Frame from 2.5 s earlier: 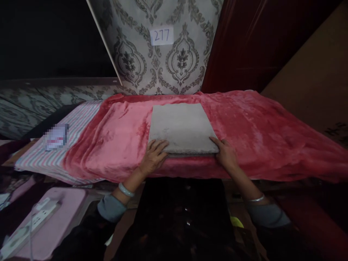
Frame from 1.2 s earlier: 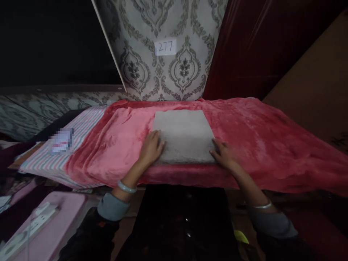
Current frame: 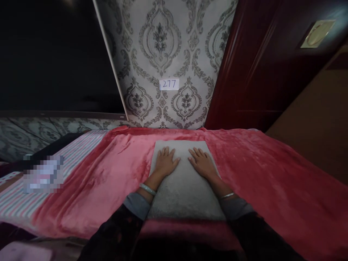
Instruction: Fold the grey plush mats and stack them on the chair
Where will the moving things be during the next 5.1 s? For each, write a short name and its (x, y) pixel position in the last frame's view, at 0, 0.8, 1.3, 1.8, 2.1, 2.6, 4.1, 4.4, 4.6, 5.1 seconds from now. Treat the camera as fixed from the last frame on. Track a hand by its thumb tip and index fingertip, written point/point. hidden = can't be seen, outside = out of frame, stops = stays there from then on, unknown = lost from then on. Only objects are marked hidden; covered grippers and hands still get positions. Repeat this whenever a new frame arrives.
grey plush mat: (184, 175) (184, 174) (188, 180) (185, 180) (184, 179) (188, 180) (187, 170) (184, 179) stops
left hand: (179, 159)/(174, 150) (156, 172)/(154, 160) (157, 192)/(160, 183) (155, 193)/(158, 181) (154, 192)/(157, 180) (153, 182)/(155, 176) (157, 153)/(156, 153) (154, 158)/(150, 158) (171, 152)/(169, 144) (183, 162)/(180, 152)
right hand: (190, 158)/(189, 150) (218, 187)/(216, 174) (230, 217)/(231, 215) (214, 230)/(222, 229) (202, 214)/(204, 213) (208, 201)/(213, 193) (220, 162)/(220, 160) (218, 169)/(216, 164) (205, 154)/(208, 144) (194, 163)/(197, 155)

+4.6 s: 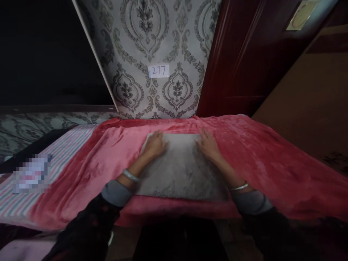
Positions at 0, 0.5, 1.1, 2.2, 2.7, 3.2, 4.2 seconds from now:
left hand: (165, 141)/(162, 133) (176, 149)/(173, 141) (177, 140)/(176, 133) (145, 153)/(141, 149) (147, 154)/(143, 154) (146, 164)/(140, 159) (168, 179)/(163, 164)
right hand: (196, 140)/(199, 131) (186, 149)/(189, 142) (186, 138)/(186, 132) (209, 160)/(211, 152) (208, 161)/(207, 162) (213, 172)/(215, 166) (193, 179)/(192, 165)

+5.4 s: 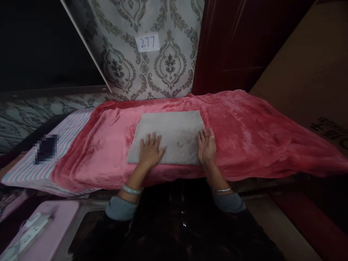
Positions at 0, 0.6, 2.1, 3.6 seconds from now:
left hand: (165, 147)/(160, 136) (168, 132)/(169, 122) (168, 120)/(166, 115) (142, 140)/(142, 132)
right hand: (214, 135)/(210, 127) (191, 118)/(190, 110) (182, 121)/(183, 116) (185, 138)/(186, 130)

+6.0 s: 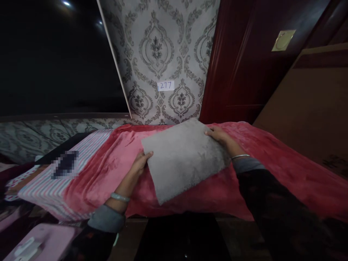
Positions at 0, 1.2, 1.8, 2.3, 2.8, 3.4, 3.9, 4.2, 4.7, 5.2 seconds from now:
left hand: (155, 154)/(153, 154) (176, 161)/(172, 151) (166, 146)/(163, 140) (176, 145)/(174, 139) (168, 150)/(166, 141) (173, 169)/(173, 158) (161, 174)/(162, 164) (163, 176)/(162, 164) (181, 187)/(180, 172) (166, 187)/(165, 176)
right hand: (204, 135)/(202, 134) (183, 142)/(183, 136) (184, 141)/(182, 137) (185, 141)/(182, 137) (188, 140)/(186, 137) (197, 151)/(195, 144) (198, 158)/(196, 152) (183, 200)/(178, 184) (200, 164)/(199, 155) (206, 171)/(204, 163)

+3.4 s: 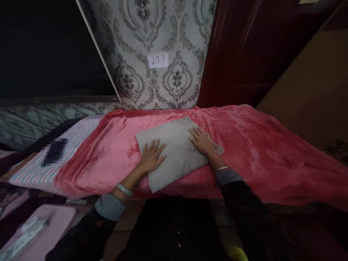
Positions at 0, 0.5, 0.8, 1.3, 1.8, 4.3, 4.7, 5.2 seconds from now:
grey plush mat: (172, 149) (172, 149) (172, 149) (172, 149) (172, 149) (173, 151) (166, 142) (167, 150)
left hand: (165, 156)/(165, 145) (151, 161)/(154, 152) (154, 164)/(153, 152) (172, 174)/(172, 159) (155, 175)/(156, 164) (147, 137)/(146, 138) (149, 110)/(150, 108) (173, 133)/(171, 127)
right hand: (191, 137)/(189, 130) (191, 145)/(190, 138) (172, 186)/(168, 171) (193, 151)/(193, 142) (198, 158)/(198, 150) (200, 141)/(200, 141) (195, 151)/(195, 147) (185, 162)/(187, 160)

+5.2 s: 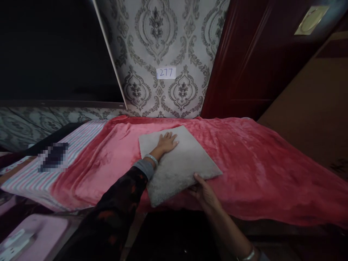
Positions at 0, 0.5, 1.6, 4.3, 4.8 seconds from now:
grey plush mat: (173, 160) (173, 160) (184, 170) (197, 166) hidden
left hand: (178, 142)/(176, 136) (179, 144)/(176, 136) (159, 164)/(161, 156) unknown
right hand: (192, 173)/(193, 171) (190, 177)/(192, 173) (208, 181)/(210, 175) (250, 140)/(243, 147) unknown

